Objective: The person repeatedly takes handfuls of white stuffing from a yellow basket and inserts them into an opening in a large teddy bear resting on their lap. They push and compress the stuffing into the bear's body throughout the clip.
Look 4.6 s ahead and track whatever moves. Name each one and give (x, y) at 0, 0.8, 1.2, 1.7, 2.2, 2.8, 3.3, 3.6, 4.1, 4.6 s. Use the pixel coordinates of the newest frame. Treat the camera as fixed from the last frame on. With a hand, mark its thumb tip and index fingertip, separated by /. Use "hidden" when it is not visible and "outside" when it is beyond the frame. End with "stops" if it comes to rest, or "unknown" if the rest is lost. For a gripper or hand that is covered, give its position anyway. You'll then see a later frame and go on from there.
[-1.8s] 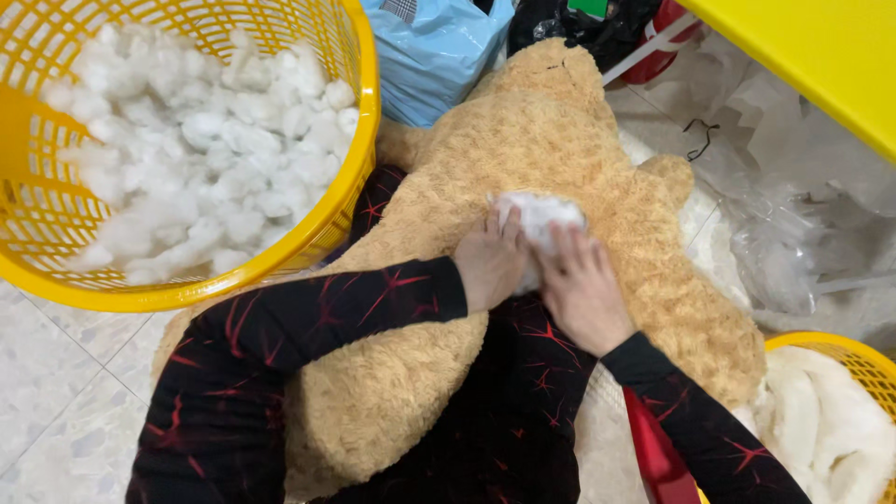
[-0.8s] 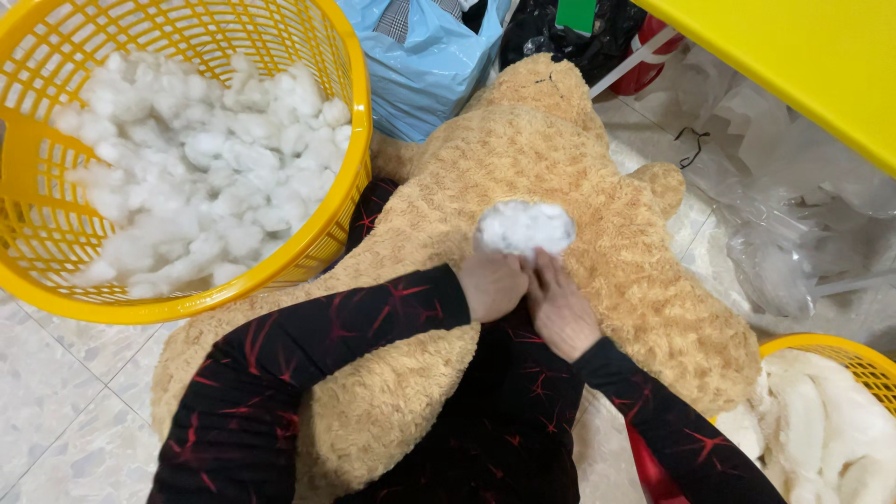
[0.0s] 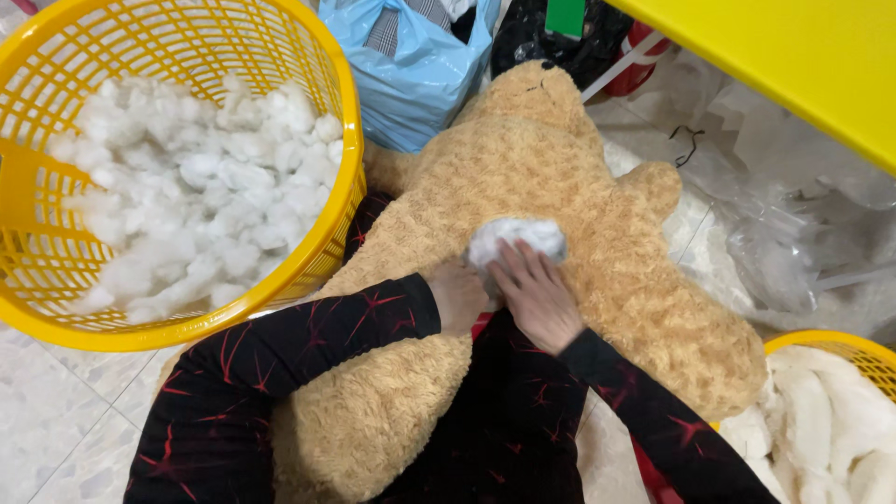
handful of white stuffing: hidden hidden hidden (218, 154) (237, 165) (262, 118) (239, 117) (221, 129) (239, 131) (267, 111)
left hand: (468, 316)/(469, 308) (316, 173)/(320, 161) (246, 230)/(233, 215) (209, 146)/(213, 145) (243, 172)/(240, 160) (134, 132)/(145, 137) (196, 137)/(208, 136) (177, 135)/(214, 124) (214, 144)/(209, 157) (243, 227)/(235, 206)
right hand: (514, 296)/(497, 262) (488, 236)/(467, 229) (256, 215)/(254, 201) (230, 175)/(237, 158) (243, 146)/(243, 151) (272, 112)/(276, 111) (262, 114)/(267, 119) (236, 145)/(238, 125) (259, 125)/(262, 121) (262, 119)/(266, 108)

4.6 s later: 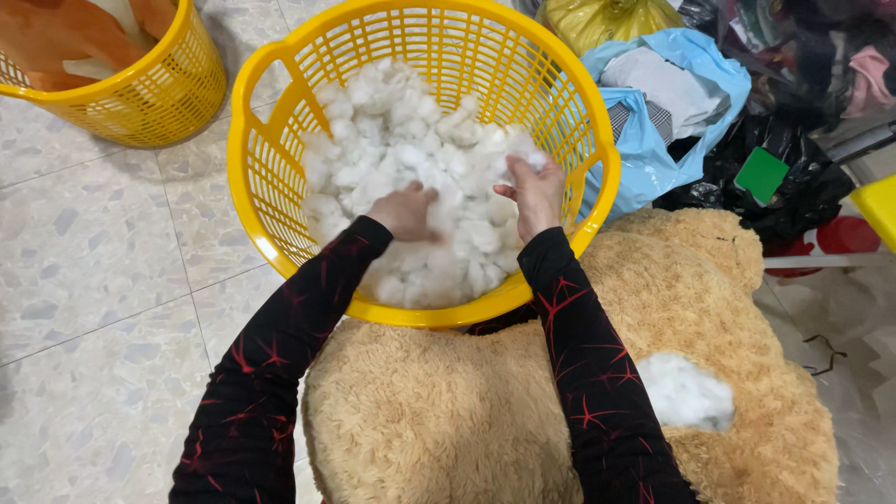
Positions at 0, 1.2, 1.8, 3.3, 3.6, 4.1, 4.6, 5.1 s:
handful of white stuffing: (519, 154) (486, 171) (483, 175) (679, 388) (677, 383) (669, 387) hidden hidden
left hand: (424, 228)/(424, 206) (457, 170)/(460, 174) (480, 186)/(479, 165) (623, 401)/(628, 371) (640, 412)/(629, 398) (637, 384)/(656, 353) (598, 346)/(618, 331) (462, 254)/(478, 226)
right hand: (513, 159)/(518, 150) (514, 172)/(511, 156) (496, 202)/(496, 182) (639, 441)/(674, 399) (654, 426)/(657, 412) (690, 438)/(691, 398) (709, 434)/(707, 413) (521, 227)/(515, 210)

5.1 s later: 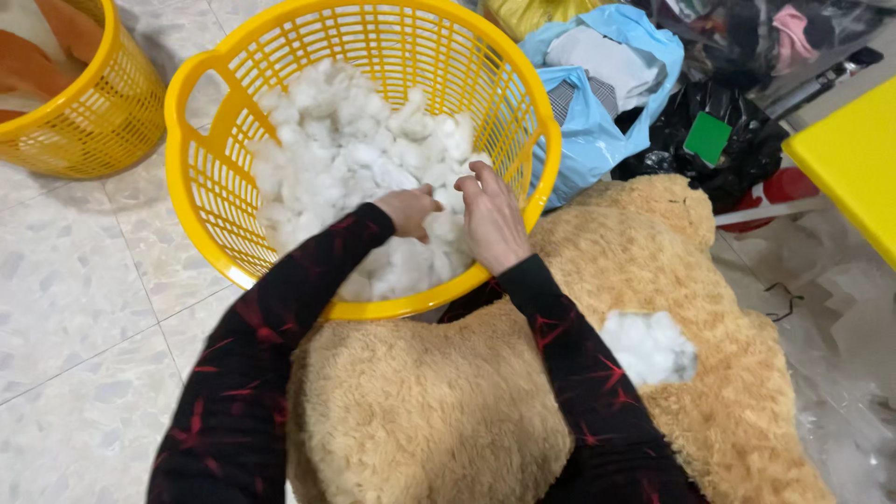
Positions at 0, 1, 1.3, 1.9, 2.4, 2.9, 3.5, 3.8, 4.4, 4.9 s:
handful of white stuffing: hidden (465, 187) (442, 186) (446, 175) (435, 178) (541, 209) (657, 367) (644, 343) (657, 359) (631, 341)
left hand: (422, 239)/(436, 210) (369, 137)/(376, 137) (430, 181)/(431, 167) (433, 187)/(438, 178) (427, 174)/(429, 156) (410, 174)/(406, 164) (616, 395)/(643, 348) (588, 365)/(605, 330) (608, 392)/(632, 358) (582, 351)/(597, 319)
right hand: (470, 203)/(462, 187) (474, 176)/(475, 167) (461, 186)/(465, 173) (467, 178)/(475, 175) (459, 194)/(457, 176) (560, 212)/(569, 190) (677, 387)/(687, 367) (646, 392)/(649, 352) (669, 411)/(684, 368) (663, 361)/(677, 342)

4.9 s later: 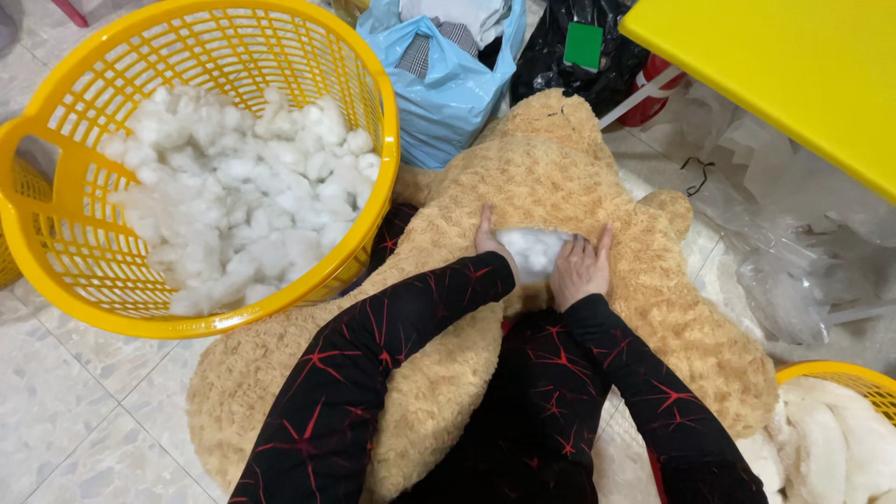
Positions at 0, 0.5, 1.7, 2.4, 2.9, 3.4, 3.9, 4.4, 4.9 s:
handful of white stuffing: hidden hidden (297, 161) (270, 120) (304, 132) (289, 142) (303, 139) (309, 133) (300, 136)
left hand: (493, 277)/(500, 244) (476, 285)/(478, 275) (259, 129)/(248, 118) (285, 149)/(260, 115) (209, 132)/(210, 126) (274, 144)/(264, 131) (216, 138)/(193, 138) (304, 155)/(292, 140) (277, 146)/(271, 131)
right hand: (564, 259)/(572, 238) (561, 275)/(568, 267) (299, 168)/(297, 153) (298, 157)/(300, 148) (331, 132)/(328, 123) (321, 155)/(324, 142) (321, 148)/(319, 109) (329, 150)/(325, 136) (326, 140)/(322, 125)

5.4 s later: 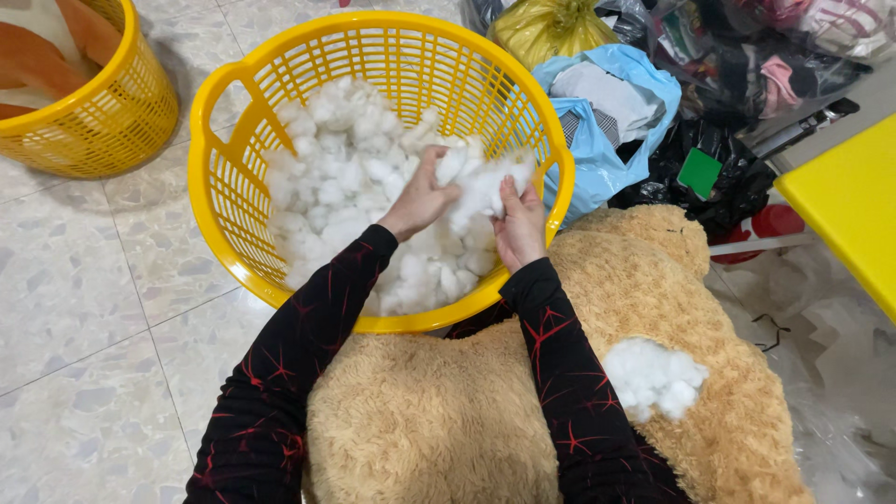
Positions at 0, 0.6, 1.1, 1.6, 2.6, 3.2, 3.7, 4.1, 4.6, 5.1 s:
handful of white stuffing: (480, 181) (472, 180) (448, 177) (464, 177) (596, 197) (668, 385) (660, 368) (671, 369) (652, 365) (640, 346)
left hand: (455, 187)/(450, 157) (464, 186)/(458, 177) (396, 145)/(403, 143) (385, 144)/(386, 137) (412, 242)/(401, 218) (668, 377)/(678, 367) (617, 399)/(613, 370) (649, 388)/(676, 346) (639, 341)/(648, 336) (605, 310)/(612, 308)
right hand: (508, 180)/(506, 170) (486, 194)/(486, 193) (491, 194)/(489, 189) (507, 187)/(510, 183) (597, 227)/(598, 214) (686, 406)/(685, 388) (701, 388)/(700, 374) (683, 386)/(690, 367) (678, 370)/(683, 360) (625, 391)/(638, 366)

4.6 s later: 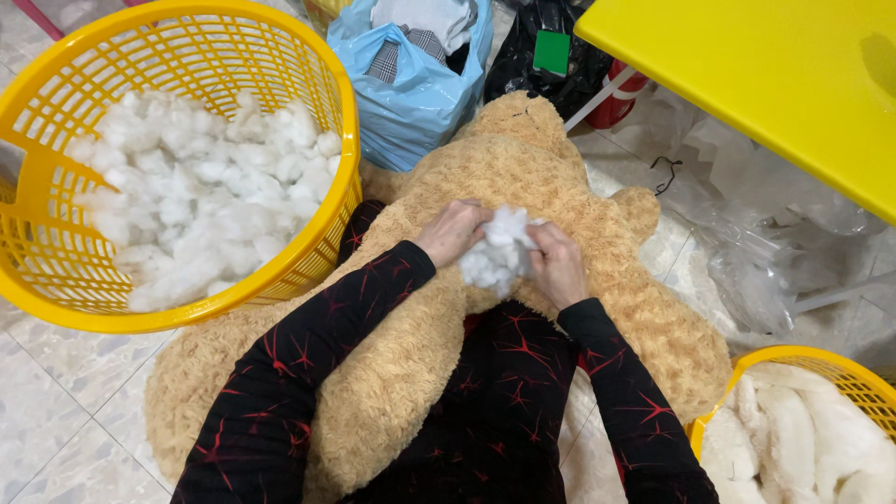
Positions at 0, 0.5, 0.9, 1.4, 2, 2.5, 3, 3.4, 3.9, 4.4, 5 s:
left hand: (482, 228)/(490, 220) (446, 213)/(452, 209) (455, 216)/(459, 213) (500, 241)/(511, 226) (463, 278)/(461, 250) (502, 256)/(511, 210) (484, 227)/(484, 231) (461, 241)/(455, 246) (490, 283)/(493, 258) (482, 261)/(479, 258) (499, 231)/(499, 232)
right hand: (526, 239)/(527, 229) (493, 276)/(499, 250) (503, 267)/(510, 247) (521, 243)/(522, 232) (540, 236)/(537, 228) (527, 231)/(533, 218) (528, 238)/(528, 231) (563, 229)/(556, 226) (508, 282)/(507, 252) (538, 264)/(525, 238) (548, 244)/(549, 239)

